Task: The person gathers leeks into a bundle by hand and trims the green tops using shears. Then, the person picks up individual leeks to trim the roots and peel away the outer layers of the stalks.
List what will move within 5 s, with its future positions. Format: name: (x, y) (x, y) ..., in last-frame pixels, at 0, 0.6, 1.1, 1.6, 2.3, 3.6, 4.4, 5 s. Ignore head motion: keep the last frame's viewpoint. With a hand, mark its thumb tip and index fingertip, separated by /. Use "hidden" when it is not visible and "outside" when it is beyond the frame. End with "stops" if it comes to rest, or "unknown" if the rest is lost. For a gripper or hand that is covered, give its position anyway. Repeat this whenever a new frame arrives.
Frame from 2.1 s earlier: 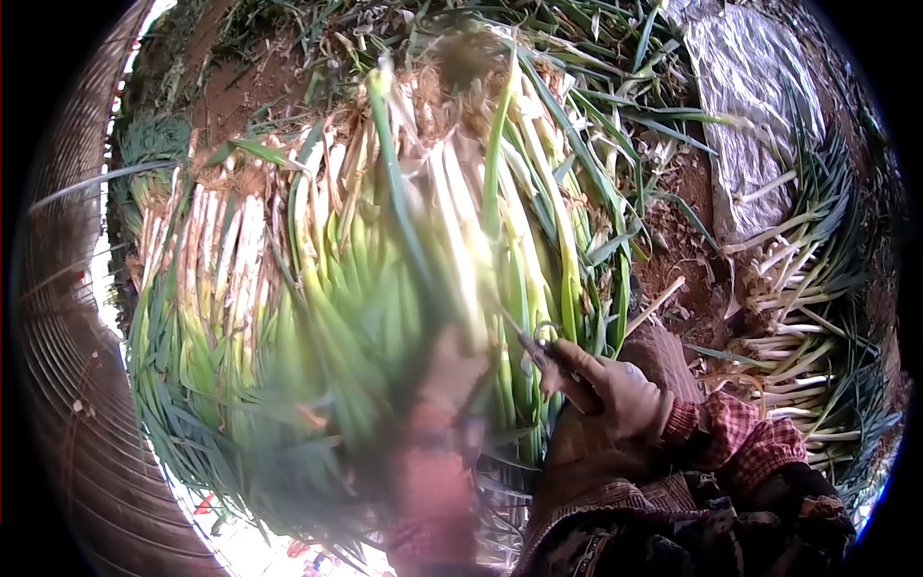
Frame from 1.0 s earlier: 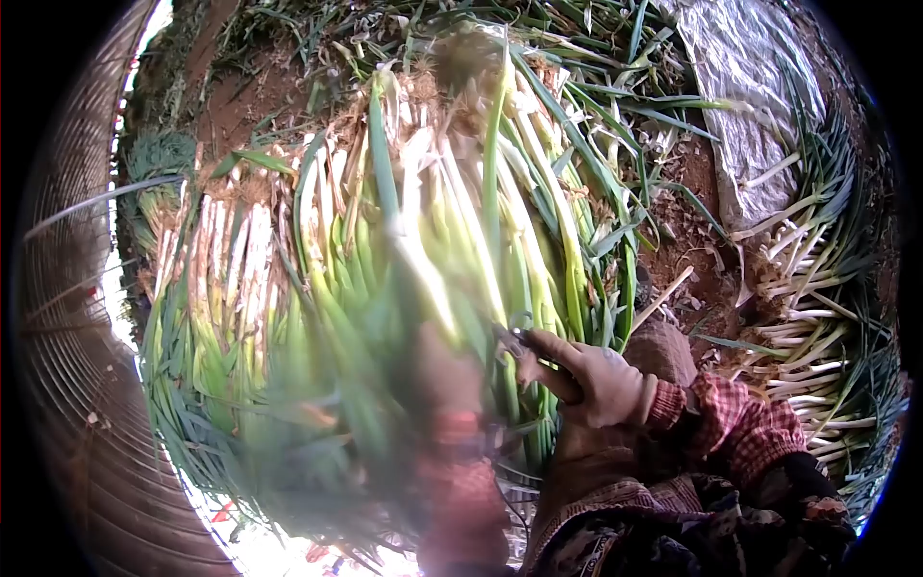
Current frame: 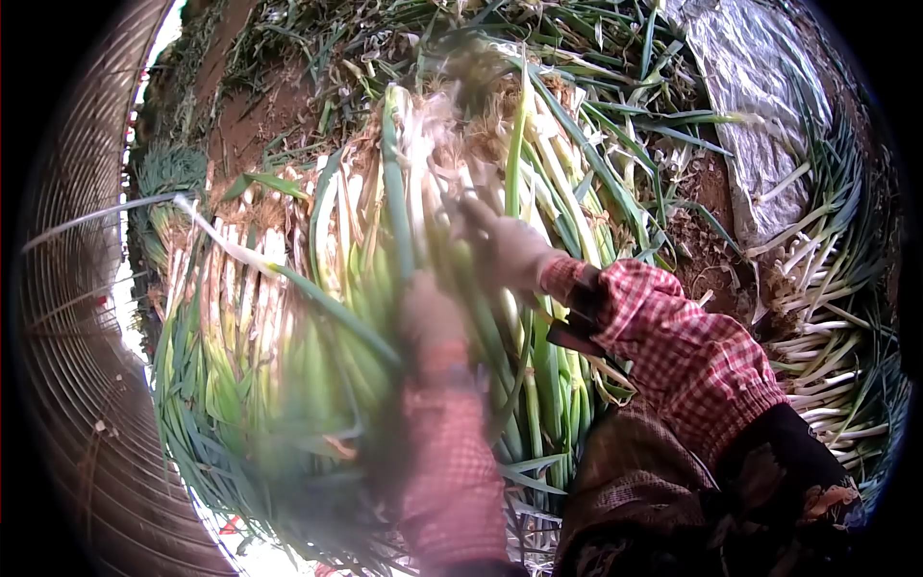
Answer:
metal shears: (459, 213) (506, 269) (567, 287) (551, 220) (520, 283) (490, 267) (482, 389) (394, 342)
leek with white stalk: (424, 260) (469, 327) (465, 281) (443, 277) hidden hidden hidden hidden
leek with curved stalk: hidden hidden hidden hidden hidden (464, 342) (427, 332) (427, 332)
leek with white stalk: hidden hidden hidden hidden hidden hidden (340, 283) (314, 331)
left hand: (440, 285)/(425, 280) (500, 364)/(477, 354) (509, 288)/(436, 279) (457, 280)/(465, 280) (342, 296)/(328, 312) (516, 395)/(490, 392) (357, 293)/(344, 286) (325, 347)/(309, 345)
right hand: (484, 267)/(468, 226) (548, 329)/(527, 251) (599, 354)/(581, 283) (587, 292)/(566, 228) (566, 341)/(532, 269) (535, 336)/(509, 253) (549, 439)/(501, 370) (453, 375)/(409, 310)

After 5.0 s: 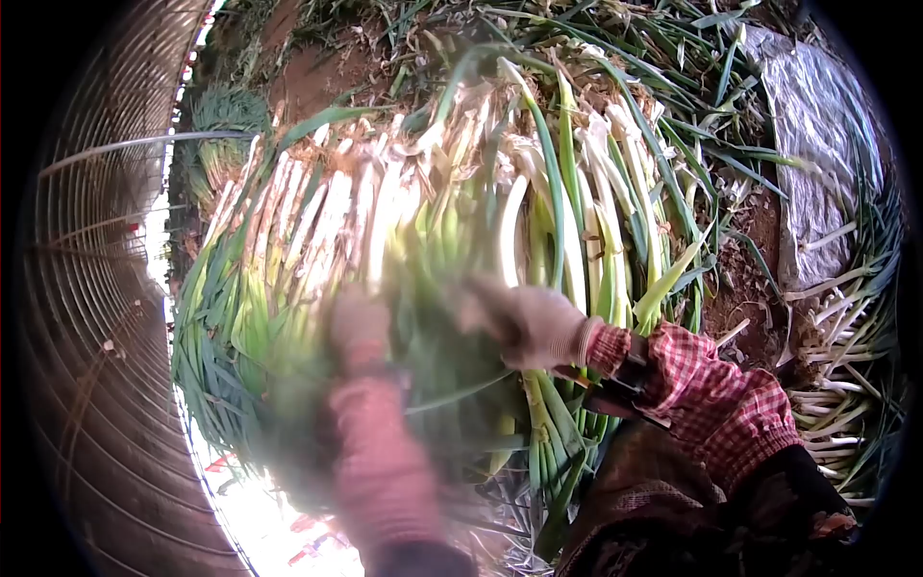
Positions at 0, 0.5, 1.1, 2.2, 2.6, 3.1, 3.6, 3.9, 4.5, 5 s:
metal shears: (459, 300) (484, 252) (542, 344) (558, 358) (523, 265) (515, 288) (524, 297) (536, 282) (515, 323) (530, 302)
leek with white stalk: (375, 274) (422, 284) (449, 256) (479, 282) (495, 303) (521, 251) (521, 251) (521, 251) hidden hidden
left hand: (375, 296)/(359, 292) (425, 308)/(398, 307) (430, 282)/(423, 278) (474, 344)/(442, 329) (507, 383)/(475, 368) (451, 257)/(420, 241) (371, 56)/(377, 54) (407, 243)/(377, 242) (453, 277)/(428, 265) (447, 265)/(441, 271)
right hand: (511, 344)/(479, 271) (516, 316)/(501, 236) (585, 408)/(563, 328) (607, 418)/(587, 331) (564, 336)/(537, 259) (566, 341)/(539, 271) (574, 352)/(547, 277) (577, 334)/(558, 258) (565, 405)/(544, 317) (568, 368)/(547, 288)

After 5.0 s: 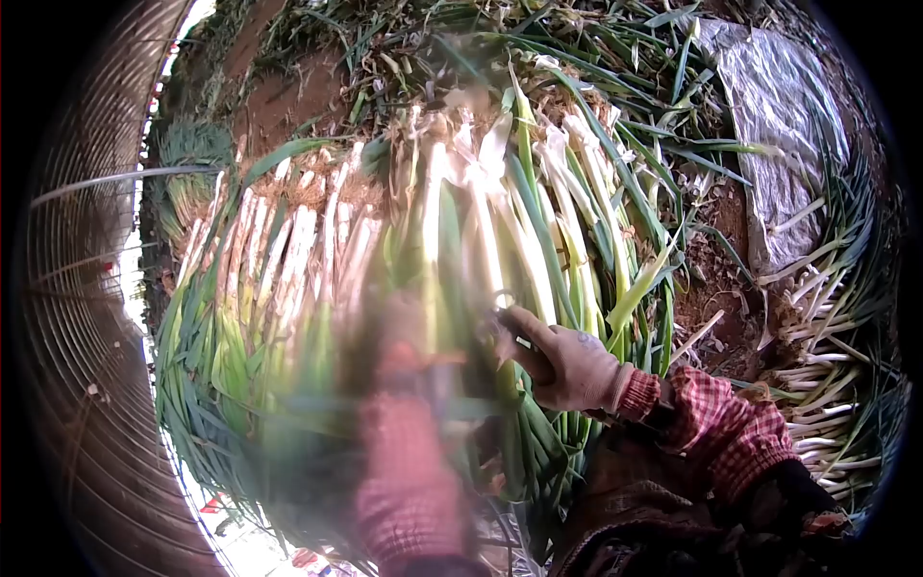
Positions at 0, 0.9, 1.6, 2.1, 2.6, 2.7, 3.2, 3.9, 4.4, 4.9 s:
metal shears: (498, 323) (504, 370) (483, 380) (506, 352) (496, 364) (487, 349) (456, 215) (481, 354) (508, 329) (485, 286)
thick leek with white stalk: (431, 267) (433, 289) (402, 353) (436, 356) (427, 326) (427, 326) (433, 296) (491, 320) stops
leek with white stalk: hidden hidden hidden hidden hidden hidden hidden (364, 259) (444, 279) (438, 265)
green leaf with white sheath: hidden hidden hidden hidden (324, 276) (254, 213) (330, 175) hidden hidden hidden
left hand: (415, 292)/(409, 298) (454, 337)/(414, 331) (424, 394)/(432, 355) (443, 387)/(465, 357) (323, 305)/(303, 287) (258, 243)/(242, 226) (468, 329)/(440, 325) (391, 299)/(366, 291) (446, 370)/(433, 362) (435, 335)/(417, 318)
right hand: (543, 383)/(513, 307) (560, 414)/(524, 350) (542, 413)/(500, 341) (554, 409)/(528, 333) (558, 414)/(519, 345) (546, 392)/(506, 326) (487, 280)/(467, 218) (537, 395)/(497, 325) (577, 403)/(541, 314) (524, 323)/(499, 276)

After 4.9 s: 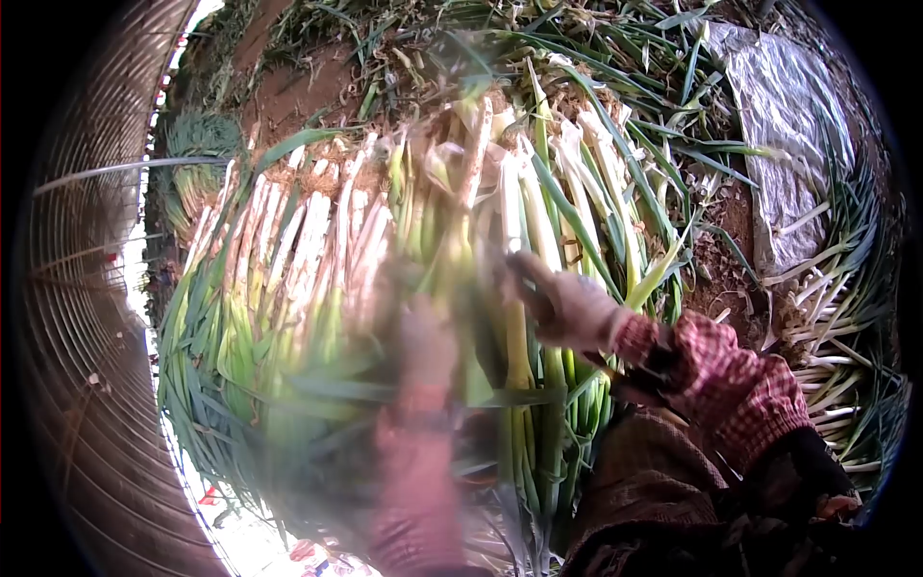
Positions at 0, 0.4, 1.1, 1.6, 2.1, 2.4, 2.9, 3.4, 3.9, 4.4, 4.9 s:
metal shears: (502, 271) (511, 286) (487, 299) (464, 270) (488, 357) (473, 357) (436, 243) (491, 289) (512, 329) (508, 329) (457, 262)
leek with white stalk: (453, 252) (442, 269) (431, 284) (427, 276) (408, 288) (397, 275) (416, 323) (320, 300) (352, 290) stops
left hand: (449, 322)/(431, 305) (451, 316)/(419, 300) (441, 330)/(415, 313) (447, 335)/(422, 320) (424, 336)/(399, 322) (410, 321)/(378, 293) (441, 355)/(413, 340) (388, 310)/(352, 290) (431, 293)/(400, 268) (422, 208)/(425, 203) (397, 261)/(392, 268)
right hand: (540, 309)/(516, 262) (550, 350)/(528, 277) (521, 350)/(494, 285) (506, 333)/(483, 268) (531, 393)/(494, 318) (525, 410)/(492, 331) (480, 298)/(464, 222) (530, 347)/(501, 274) (570, 385)/(532, 316) (563, 392)/(528, 315) (502, 310)/(478, 241)

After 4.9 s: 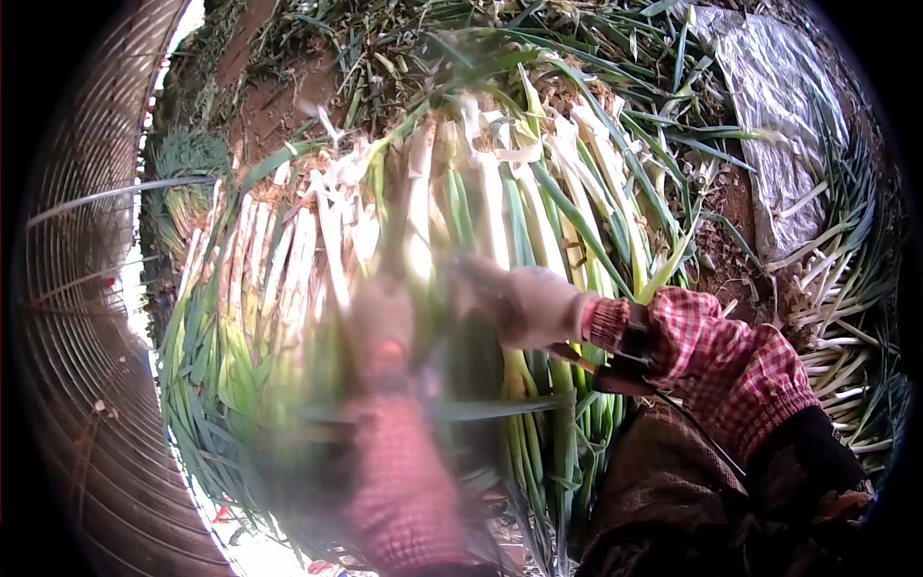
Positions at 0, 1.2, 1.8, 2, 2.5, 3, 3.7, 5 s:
metal shears: (456, 277) (457, 289) (482, 331) (464, 279) (429, 234) (453, 267) (477, 277) (455, 264)
leek with white stalk: (415, 260) (408, 290) (398, 293) (395, 294) (387, 296) (411, 265) (401, 252) (438, 270)
left hand: (392, 277)/(389, 284) (426, 337)/(406, 336) (285, 140)/(306, 132) (343, 221)/(350, 228) (401, 325)/(398, 319) (399, 325)/(402, 327) (407, 329)/(415, 326) (438, 347)/(451, 343)
right hand: (507, 325)/(476, 253) (505, 335)/(476, 272) (542, 382)/(504, 309) (512, 344)/(483, 267) (459, 276)/(444, 238) (502, 325)/(474, 256) (538, 349)/(497, 277) (497, 325)/(478, 249)

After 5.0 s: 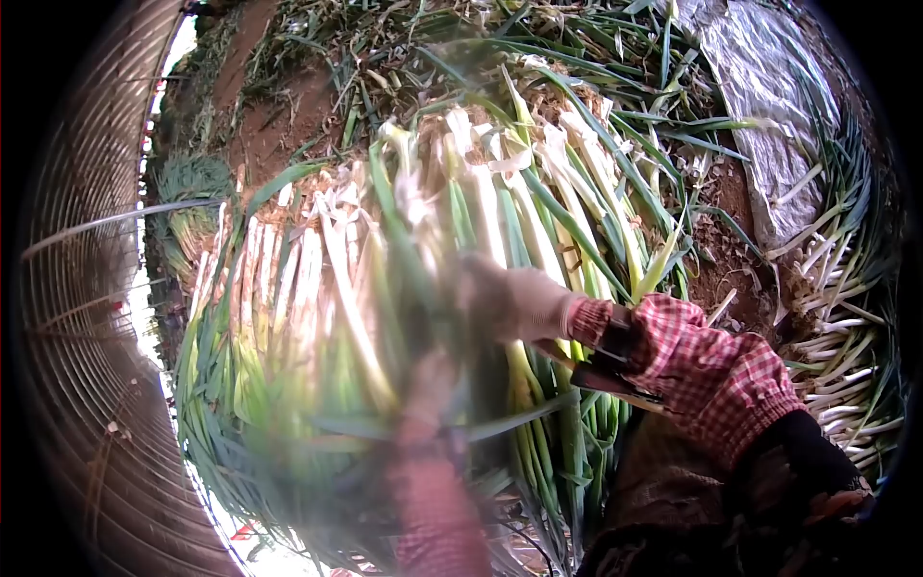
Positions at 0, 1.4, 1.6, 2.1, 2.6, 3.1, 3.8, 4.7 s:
metal shears: (454, 274) (463, 282) (443, 253) (501, 359) (482, 307) (513, 356) (471, 310) (492, 298)
leek with white stalk: (436, 281) (444, 278) (436, 284) (351, 321) (396, 311) (396, 311) (396, 311) hidden
slender leek: hidden hidden hidden hidden (412, 249) (430, 261) (434, 281) (369, 330)
left hand: (445, 355)/(457, 350) (452, 313)/(436, 313) (451, 318)/(435, 319) (371, 341)/(346, 336) (437, 295)/(411, 289) (453, 306)/(437, 312) (463, 308)/(435, 320) (392, 337)/(366, 347)
right hand: (497, 330)/(475, 259) (506, 331)/(482, 267) (471, 299)/(458, 256) (556, 391)/(508, 326) (545, 374)/(502, 302) (568, 417)/(530, 342) (517, 371)/(496, 296) (555, 359)/(516, 293)

